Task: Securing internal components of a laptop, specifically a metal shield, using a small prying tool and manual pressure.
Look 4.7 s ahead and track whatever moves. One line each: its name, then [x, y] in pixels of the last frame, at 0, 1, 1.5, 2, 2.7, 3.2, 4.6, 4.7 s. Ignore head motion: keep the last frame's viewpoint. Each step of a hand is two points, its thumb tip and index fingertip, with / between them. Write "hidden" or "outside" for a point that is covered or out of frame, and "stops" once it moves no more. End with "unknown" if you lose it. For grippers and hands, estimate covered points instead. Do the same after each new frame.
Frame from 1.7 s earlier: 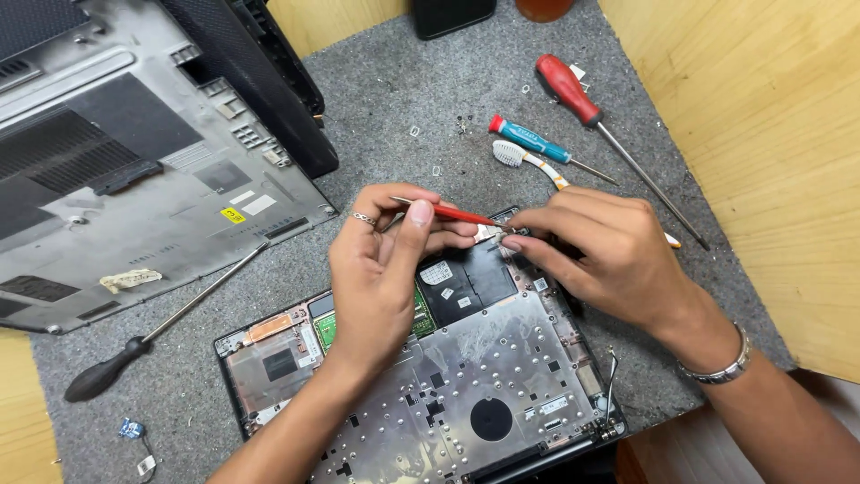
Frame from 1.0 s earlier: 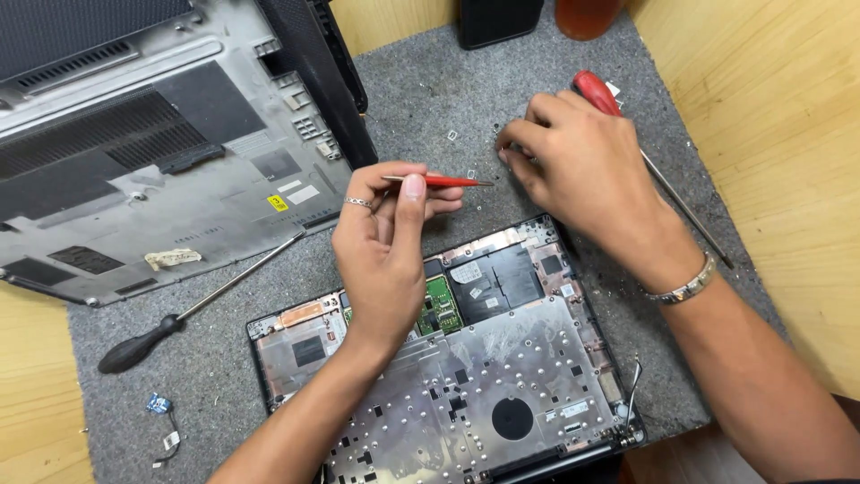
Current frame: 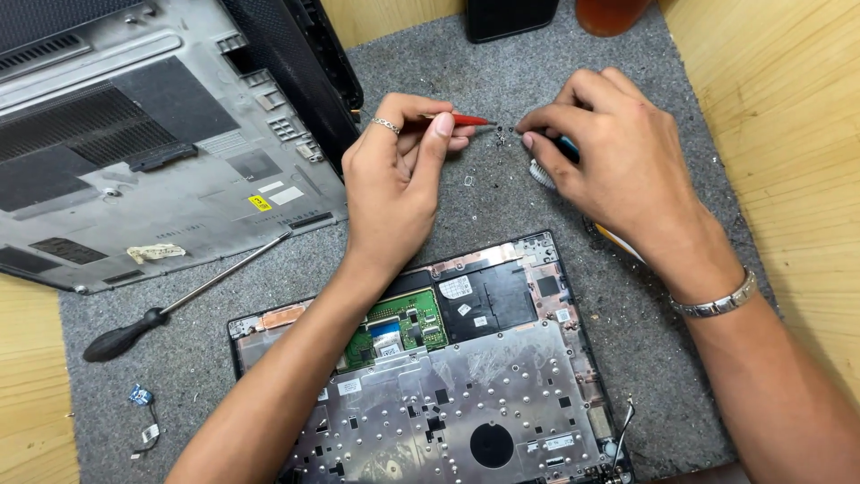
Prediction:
small red double-ended screwdriver: [460, 120] [451, 147] outside outside outside hidden outside outside
left hand: [447, 122]/[449, 118] [420, 130]/[425, 133] outside/[489, 481] outside outside outside outside outside
right hand: [527, 136]/[528, 126] [528, 132]/[523, 130] [499, 201]/[493, 196] [500, 209]/[497, 203] [501, 213]/[492, 202] [498, 213]/[490, 201] [495, 226]/[494, 220] [497, 227]/[494, 220]

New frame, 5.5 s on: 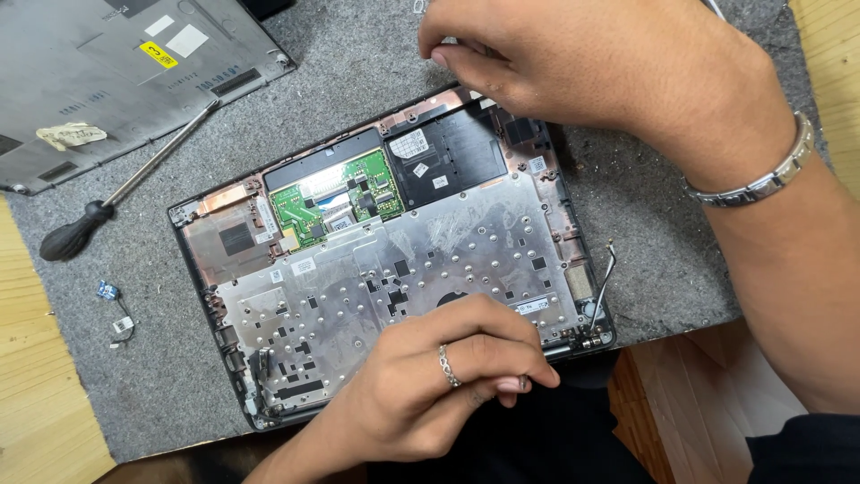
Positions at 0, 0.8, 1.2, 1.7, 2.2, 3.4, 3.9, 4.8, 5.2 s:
small red double-ended screwdriver: [521, 384] outside outside outside outside stops
left hand: [519, 370]/[552, 375] outside outside outside outside stops
right hand: [447, 59]/[447, 51] outside outside outside outside outside outside outside outside

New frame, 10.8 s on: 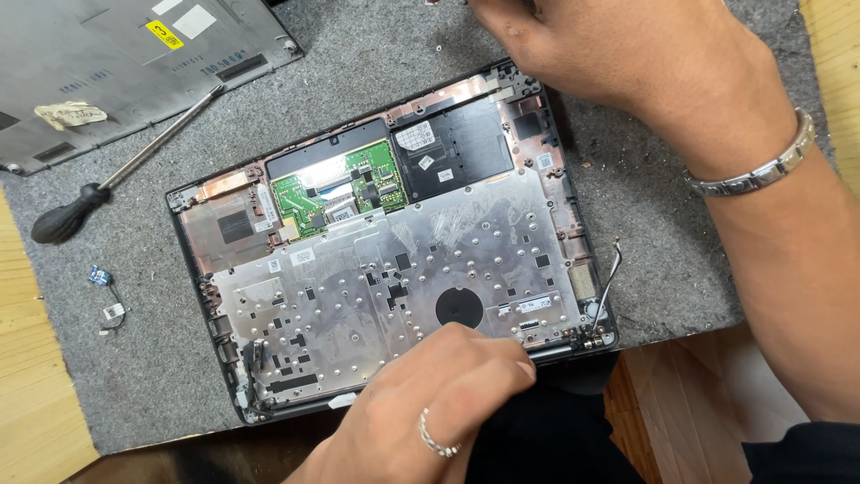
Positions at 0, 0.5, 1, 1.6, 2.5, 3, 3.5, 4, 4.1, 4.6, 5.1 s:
small red double-ended screwdriver: hidden [524, 423] [497, 383] [497, 367] [342, 82] [311, 74] [301, 66] [310, 62] [323, 17] outside outside
left hand: [497, 399]/[528, 374] [522, 401]/[546, 401] [516, 369]/[496, 371] [518, 367]/[517, 351] [287, 56]/[305, 61] [266, 52]/[282, 58] [263, 49]/[277, 55] [278, 40]/[295, 46] outside outside outside

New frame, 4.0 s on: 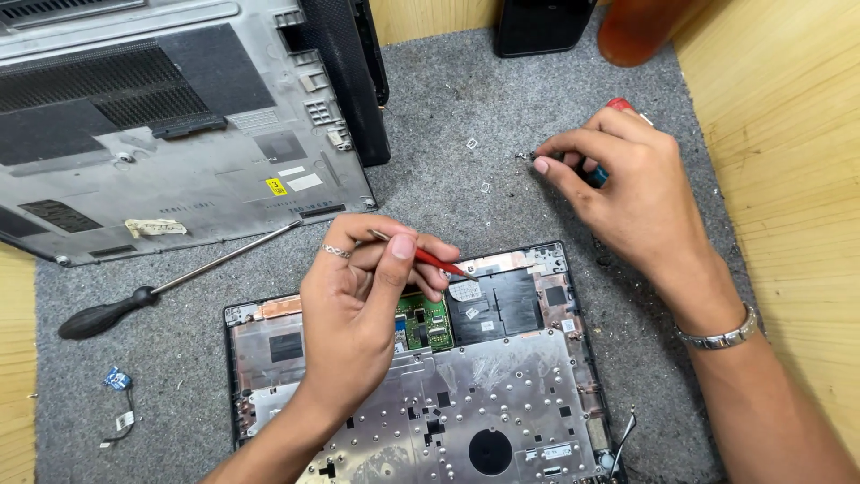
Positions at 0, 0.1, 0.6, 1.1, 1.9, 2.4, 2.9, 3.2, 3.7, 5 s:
small red double-ended screwdriver: [425, 257] [438, 226] [487, 152] [499, 156] [488, 155] [485, 152] [482, 150] [489, 153] [501, 187] hidden
left hand: [407, 242]/[412, 242] [422, 215]/[440, 210] [470, 143]/[495, 141] [485, 152]/[506, 149] [464, 143]/[486, 141] [461, 141]/[484, 139] [457, 141]/[483, 136] [468, 145]/[496, 141] [488, 181]/[515, 178] outside
right hand: [539, 162]/[540, 156] [544, 149]/[538, 147] [550, 166]/[543, 159] [556, 167]/[543, 153] [533, 179]/[533, 162] [531, 174]/[533, 159] [541, 171]/[539, 157] [542, 172]/[542, 162] [527, 206]/[528, 192] [543, 433]/[521, 375]

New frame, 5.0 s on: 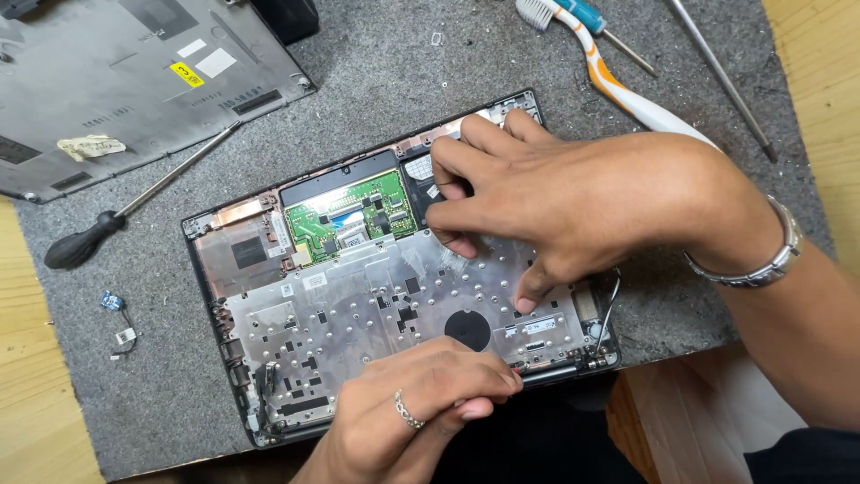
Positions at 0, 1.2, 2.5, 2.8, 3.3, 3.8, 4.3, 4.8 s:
small red double-ended screwdriver: hidden [543, 407] [549, 398] [532, 412] [415, 289] [300, 166] [244, 180] [243, 189]
tiny silver screw: hidden hidden hidden hidden hidden [392, 195] [346, 203] [346, 206]
left hand: [477, 404]/[508, 387] [540, 406]/[565, 404] [542, 406]/[544, 405] [536, 418]/[529, 399] [489, 386]/[494, 382] [244, 156]/[254, 154] [197, 170]/[219, 159] [205, 178]/[230, 168]
right hand: [526, 312]/[492, 253] [527, 318]/[489, 250] [527, 317]/[489, 250] [527, 316]/[489, 250] [530, 315]/[487, 250] [467, 295]/[432, 253] [390, 247]/[391, 227] [389, 219]/[394, 203]

